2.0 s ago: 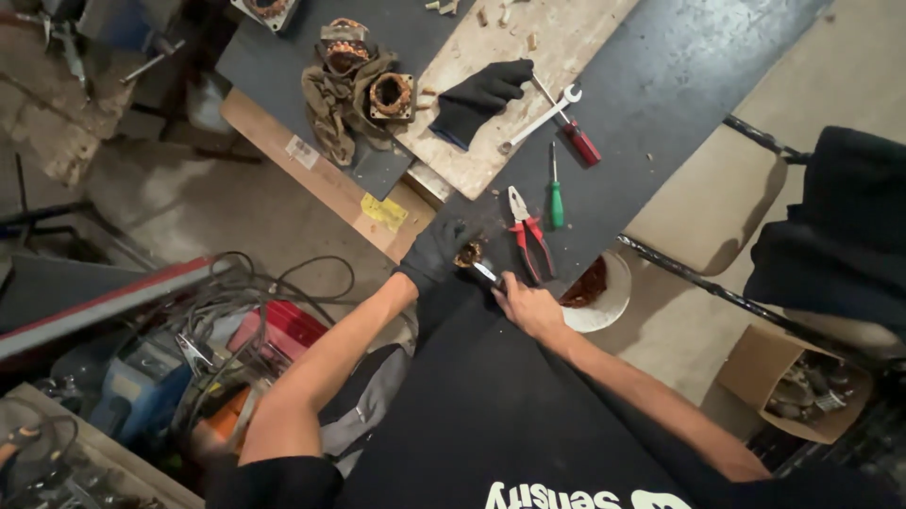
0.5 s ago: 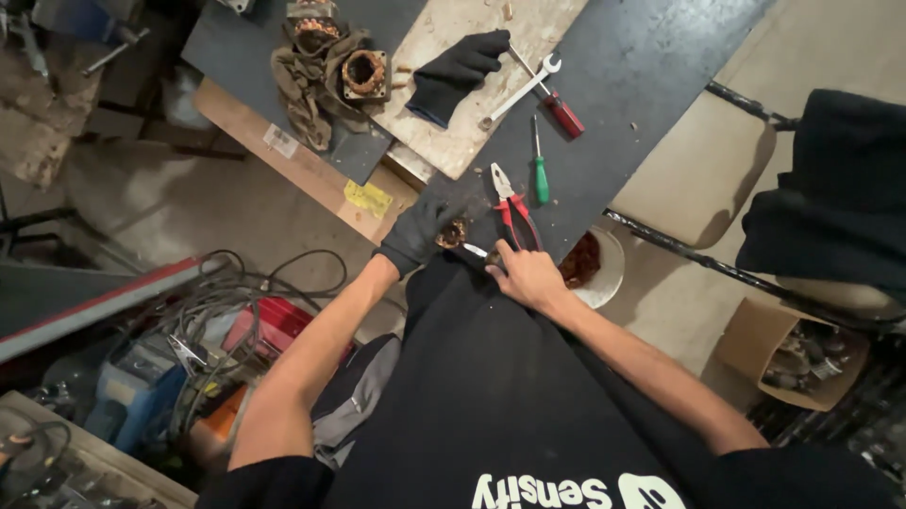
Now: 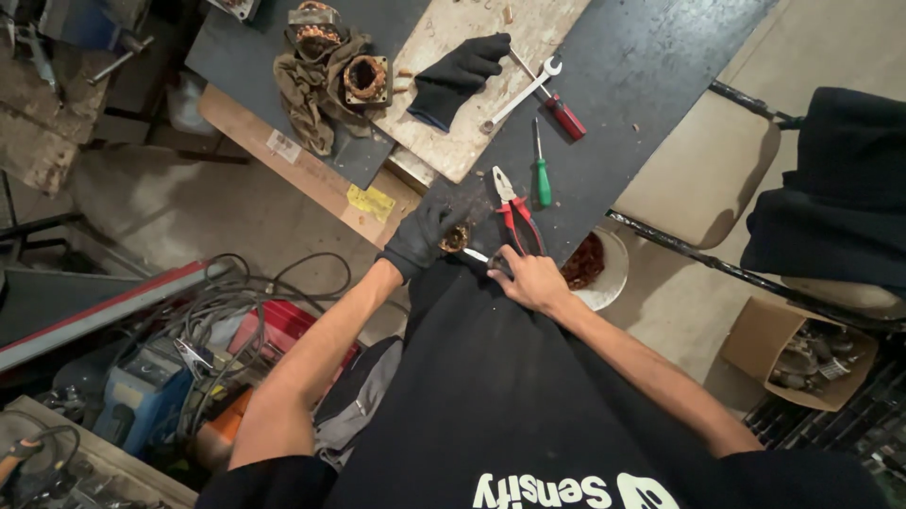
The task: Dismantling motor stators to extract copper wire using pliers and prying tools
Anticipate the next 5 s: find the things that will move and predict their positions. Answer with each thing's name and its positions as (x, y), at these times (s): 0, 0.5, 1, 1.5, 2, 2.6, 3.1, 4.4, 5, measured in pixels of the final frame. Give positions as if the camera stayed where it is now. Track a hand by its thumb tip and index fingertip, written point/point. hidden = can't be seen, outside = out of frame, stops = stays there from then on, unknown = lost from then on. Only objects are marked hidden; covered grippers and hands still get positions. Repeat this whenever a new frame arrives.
left hand: (463, 240)/(462, 200) (470, 233)/(463, 210) (472, 226)/(461, 213) (477, 215)/(462, 214) (473, 218)/(460, 212) (463, 224)/(464, 207) (473, 216)/(459, 212) (476, 225)/(473, 207) (467, 221)/(462, 209)

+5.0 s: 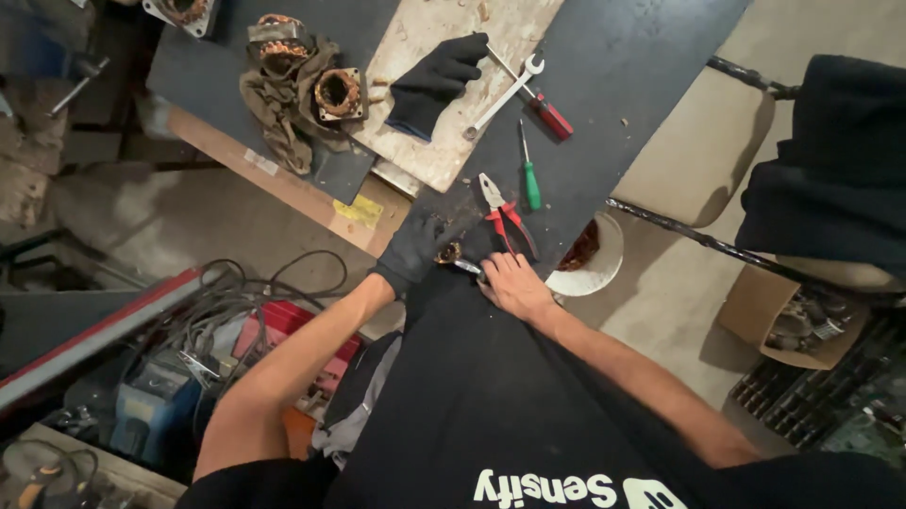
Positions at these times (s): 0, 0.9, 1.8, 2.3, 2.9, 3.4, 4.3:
left hand: (459, 237)/(454, 224) (458, 236)/(456, 217) (454, 257)/(457, 222) (469, 250)/(452, 229) (460, 242)/(447, 227) stops

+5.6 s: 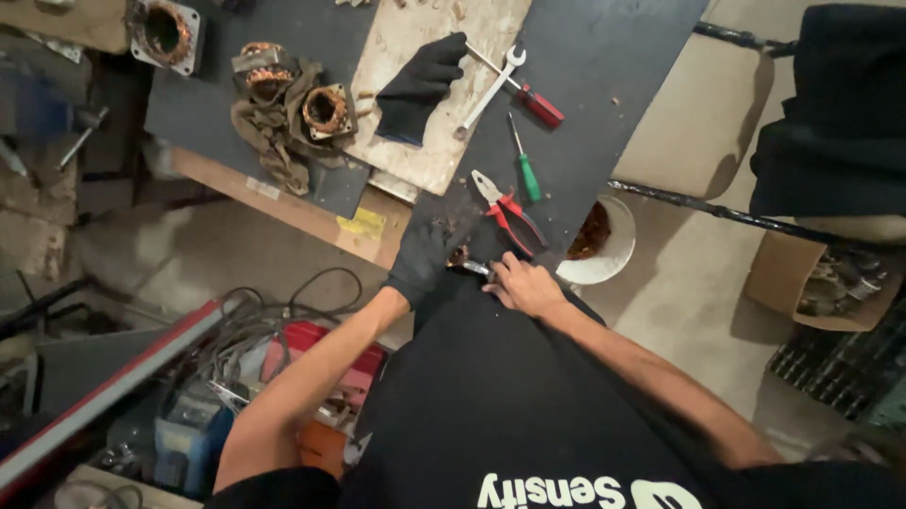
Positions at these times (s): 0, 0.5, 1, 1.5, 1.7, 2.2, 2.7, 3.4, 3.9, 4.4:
left hand: (471, 231)/(447, 219) (468, 232)/(453, 222) (483, 234)/(468, 219) (469, 231)/(455, 219) (476, 230)/(462, 212) (472, 237)/(461, 217) (453, 238)/(448, 221) (455, 237)/(455, 210) (469, 237)/(453, 234) (473, 224)/(470, 204)

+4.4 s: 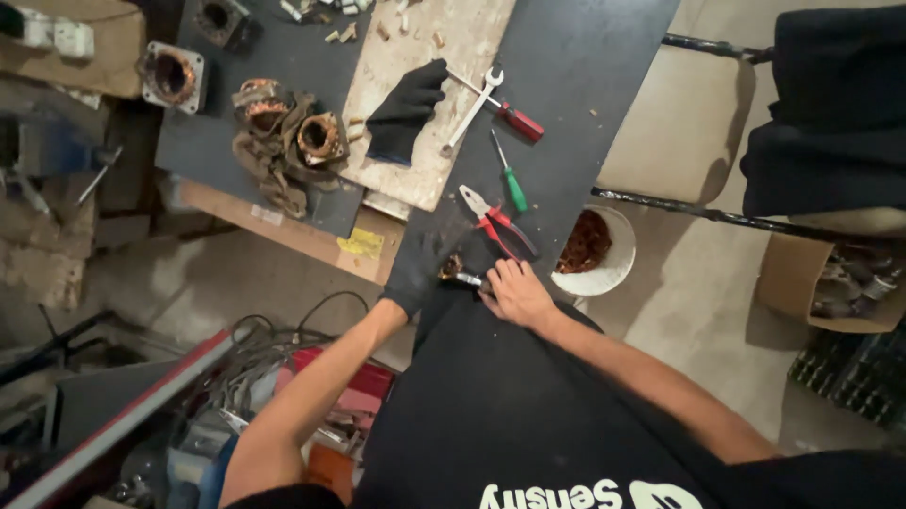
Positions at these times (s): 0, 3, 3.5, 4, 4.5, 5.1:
small motor stator with copper windings: (450, 266) hidden hidden (461, 252) (462, 285) (466, 323)
black-handled diagonal cutting pliers: (483, 284) hidden hidden (491, 281) (519, 330) (603, 427)
right hand: (481, 298)/(492, 276) (533, 275)/(540, 259) (541, 306)/(541, 284) (499, 299)/(508, 284) (531, 364)/(534, 339) (611, 487)/(586, 467)

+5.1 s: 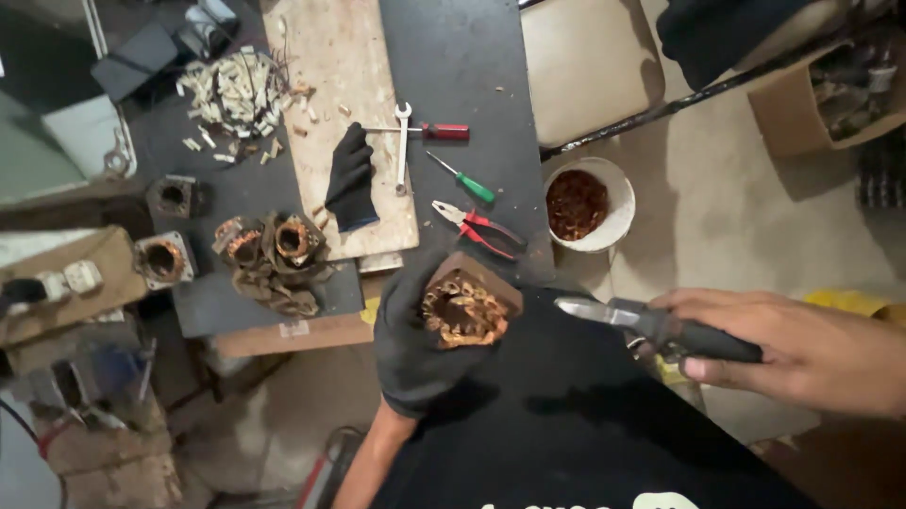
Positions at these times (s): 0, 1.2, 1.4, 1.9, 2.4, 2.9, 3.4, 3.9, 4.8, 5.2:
small motor stator with copper windings: (469, 303) (655, 343) (665, 360) (657, 392) (604, 403) (525, 375) (503, 370) (580, 402) (637, 396) (607, 396)
black-handled diagonal cutting pliers: (640, 322) (774, 258) (768, 268) (744, 298) (700, 300) (637, 289) (633, 280) (696, 303) (739, 282) (710, 277)
left hand: (495, 319)/(450, 245) (662, 362)/(637, 370) (685, 381)/(653, 386) (675, 422)/(647, 412) (623, 427)/(608, 417) (536, 406)/(525, 393) (512, 396)/(515, 380) (589, 423)/(591, 404) (663, 418)/(664, 378) (627, 421)/(637, 378)
right hand: (674, 368)/(652, 369) (885, 232)/(798, 237) (883, 222)/(788, 241) (846, 239)/(749, 276) (822, 215)/(711, 271) (677, 276)/(616, 208) (687, 250)/(648, 199) (794, 284)/(736, 245) (800, 256)/(768, 197) (826, 255)/(737, 223)

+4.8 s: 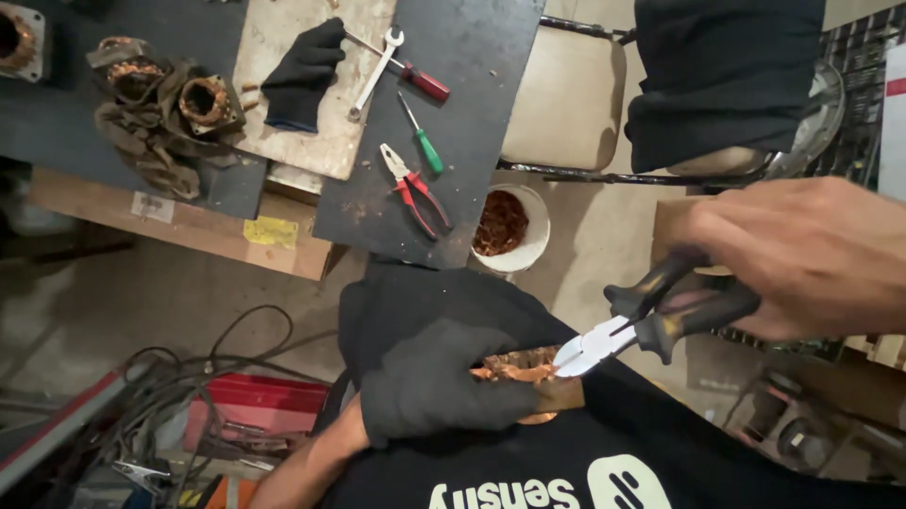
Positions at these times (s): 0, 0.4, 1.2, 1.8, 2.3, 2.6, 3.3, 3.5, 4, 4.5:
small motor stator with copper windings: (531, 379) (507, 368) (414, 317) (438, 333) (504, 355) (526, 356) (523, 371) (513, 374) (439, 345) (378, 298)
black-handled diagonal cutting pliers: (637, 320) (616, 308) (556, 271) (577, 290) (616, 306) (633, 294) (629, 284) (616, 289) (567, 279) (516, 257)
left hand: (552, 402)/(558, 372) (523, 393)/(537, 363) (412, 337)/(447, 304) (452, 350)/(464, 343) (523, 374)/(534, 357) (539, 382)/(556, 337) (542, 397)/(549, 347) (528, 400)/(527, 372) (450, 372)/(469, 339) (378, 320)/(417, 288)
right hand: (691, 315)/(690, 256) (709, 322)/(659, 268) (602, 256)/(591, 204) (666, 294)/(619, 248) (718, 317)/(666, 265) (698, 303)/(645, 218) (691, 269)/(665, 236) (681, 281)/(635, 256) (655, 293)/(600, 244) (584, 231)/(565, 201)

